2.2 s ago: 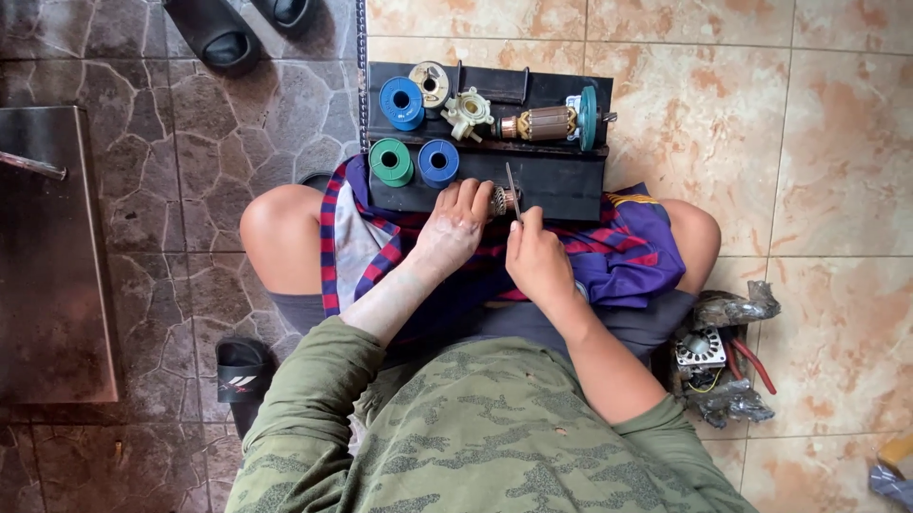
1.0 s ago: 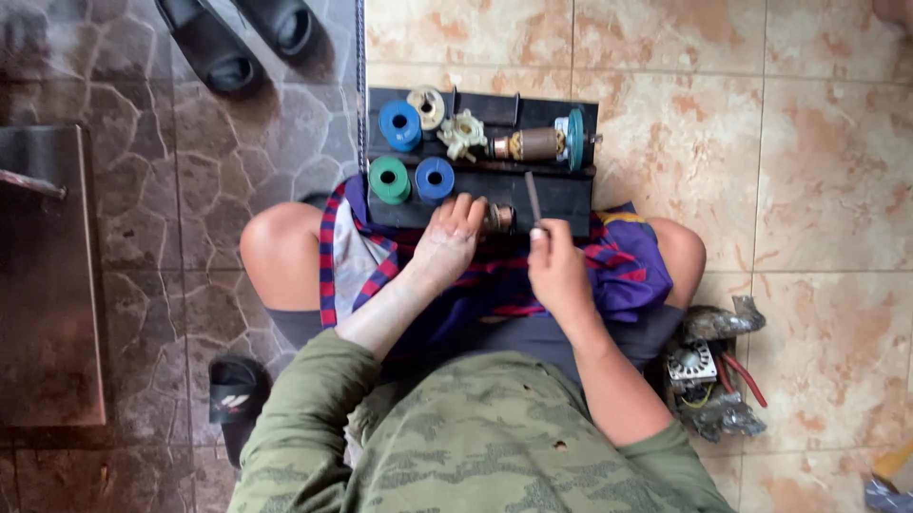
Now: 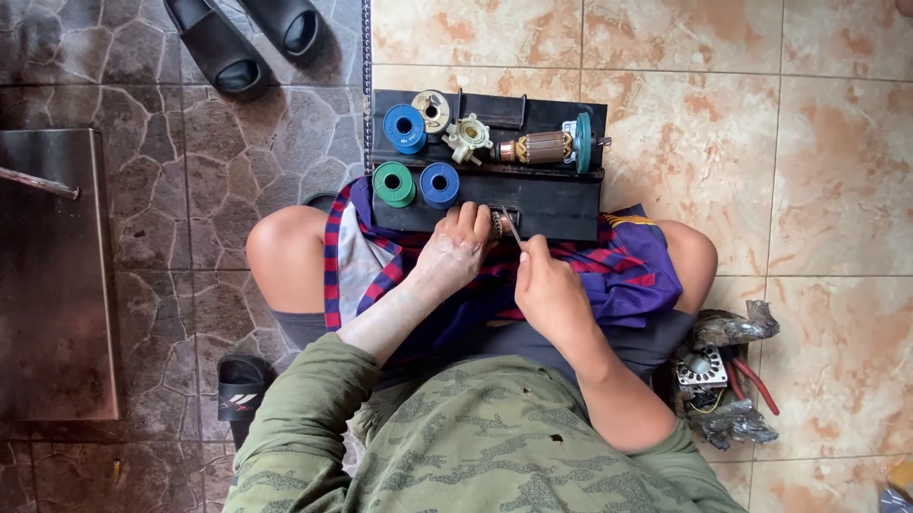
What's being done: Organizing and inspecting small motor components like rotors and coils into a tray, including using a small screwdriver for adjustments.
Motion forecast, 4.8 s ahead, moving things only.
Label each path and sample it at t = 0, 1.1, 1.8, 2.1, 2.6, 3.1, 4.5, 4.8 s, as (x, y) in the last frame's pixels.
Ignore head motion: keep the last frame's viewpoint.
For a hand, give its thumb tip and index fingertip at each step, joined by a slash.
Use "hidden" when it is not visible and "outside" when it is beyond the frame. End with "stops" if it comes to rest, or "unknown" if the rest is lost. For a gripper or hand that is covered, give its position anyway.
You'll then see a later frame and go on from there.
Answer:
small metal file with dark handle: (519, 242) (505, 231) (509, 242) (511, 239) (514, 221) (520, 235) stops
right hand: (524, 258)/(522, 253) (504, 253)/(505, 242) (506, 265)/(509, 256) (512, 261)/(514, 251) (516, 244)/(519, 235) (522, 258)/(524, 248) (529, 257)/(527, 244) (529, 254)/(526, 242)

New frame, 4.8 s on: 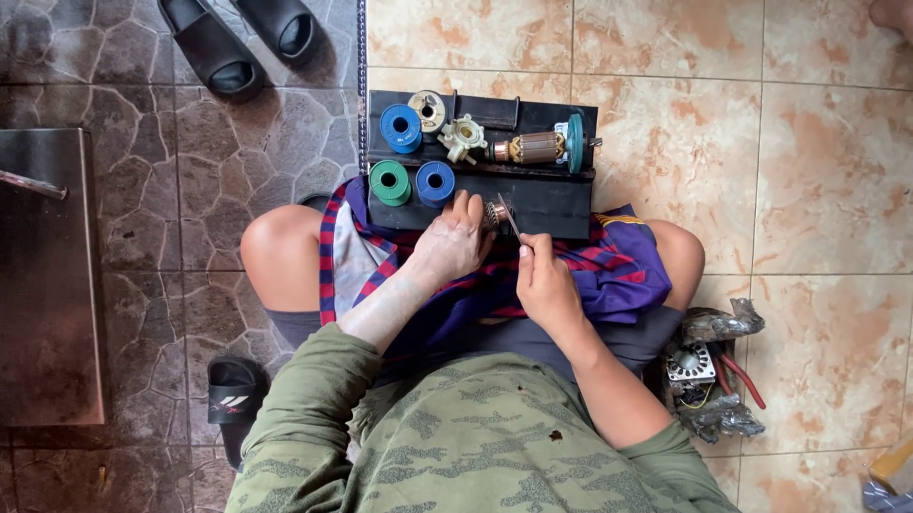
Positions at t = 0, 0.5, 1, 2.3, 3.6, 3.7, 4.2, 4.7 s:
right hand: (524, 251)/(521, 240) (521, 258)/(523, 251) (510, 244)/(513, 235) (515, 254)/(521, 245) (516, 241)/(520, 232) (517, 260)/(521, 251) (502, 242)/(510, 232) (517, 238)/(508, 235)

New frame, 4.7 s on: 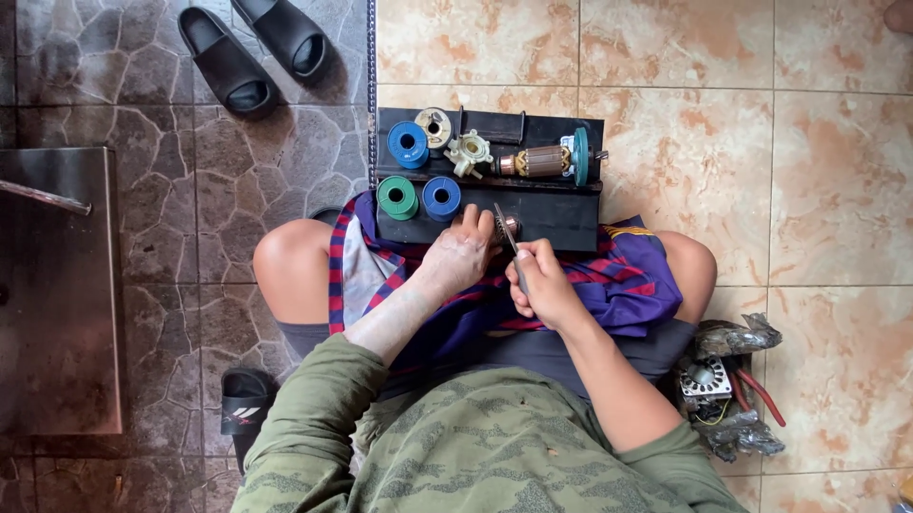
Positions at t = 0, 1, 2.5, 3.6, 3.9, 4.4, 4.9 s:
right hand: (522, 251)/(514, 248) (530, 268)/(529, 259) (515, 264)/(519, 257) (523, 246)/(527, 239) (529, 253)/(532, 246) (525, 256)/(528, 248) (521, 254)/(525, 247)

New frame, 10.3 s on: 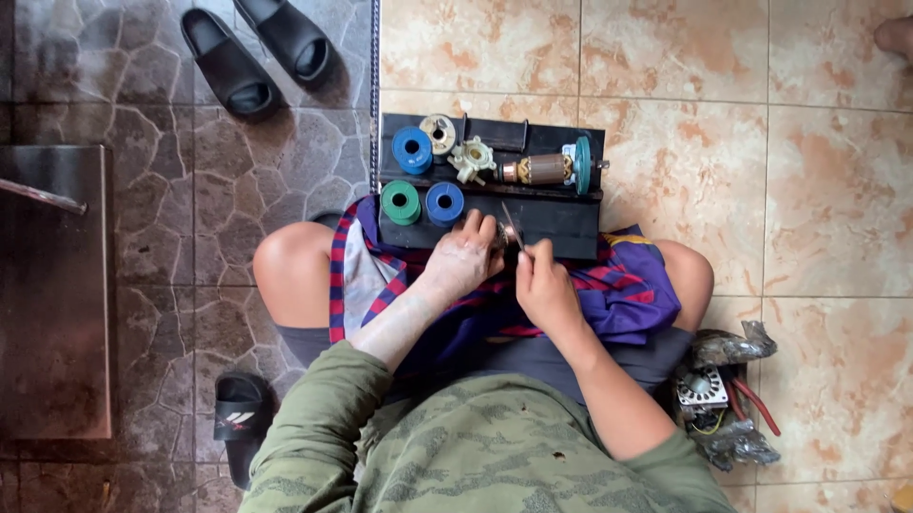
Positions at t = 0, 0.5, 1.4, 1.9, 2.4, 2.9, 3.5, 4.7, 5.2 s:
small metal file with dark handle: (518, 238) (518, 237) (524, 243) (532, 252) (520, 249) (528, 261) (514, 238) (555, 245) (555, 220)
small bare motor rotor: (496, 235) (498, 236) (497, 235) (494, 234) (494, 237) (496, 235) (495, 234) (494, 237) (521, 222)
left hand: (503, 259)/(486, 237) (502, 260)/(486, 238) (499, 260)/(485, 236) (496, 259)/(484, 233) (495, 262)/(488, 226) (499, 260)/(482, 235) (497, 262)/(483, 237) (500, 262)/(481, 237) (519, 247)/(516, 207)
right hand: (523, 259)/(528, 252) (522, 254)/(528, 249) (530, 263)/(529, 250) (538, 272)/(538, 260) (527, 269)/(530, 255) (538, 278)/(532, 261) (521, 259)/(518, 245) (561, 269)/(564, 248) (558, 230)/(556, 214)

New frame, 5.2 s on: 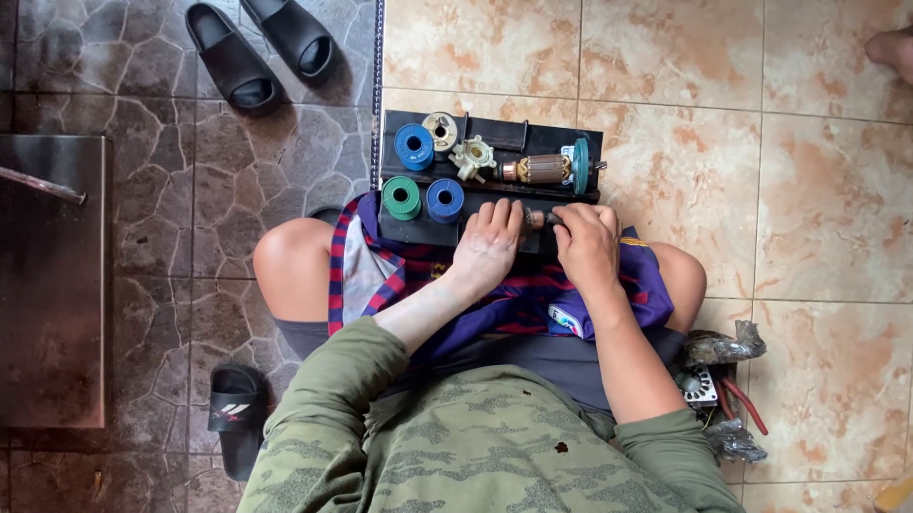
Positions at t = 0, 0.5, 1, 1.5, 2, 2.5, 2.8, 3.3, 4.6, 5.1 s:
small metal file with dark handle: (553, 218) hidden hidden hidden hidden hidden hidden (536, 213) hidden hidden
small bare motor rotor: (521, 218) (508, 208) stops
black spool with beige end: (439, 131) (439, 131) (442, 133) (448, 132) (446, 136) (461, 113) (480, 142) (419, 268) (443, 256) (457, 280)
dark blue spool of copper wire: (444, 198) (444, 198) (444, 198) (444, 198) (444, 198) (444, 198) (444, 198) (444, 198) (494, 255) (494, 243)
left hand: (518, 244)/(516, 204) (504, 263)/(510, 218) (434, 276)/(433, 245) (420, 183)/(418, 153) (414, 154)/(417, 148) (416, 157)/(419, 153) (422, 167)/(419, 157) (413, 268)/(414, 276) (482, 287)/(470, 250) (486, 281)/(465, 261)
right hand: (557, 229)/(555, 212) (542, 216)/(542, 197) (435, 166)/(420, 105) (444, 156)/(423, 109) (461, 123)/(446, 115) (480, 91)/(461, 83) (507, 128)/(486, 109) (436, 287)/(420, 282) (511, 269)/(513, 217) (513, 260)/(519, 209)

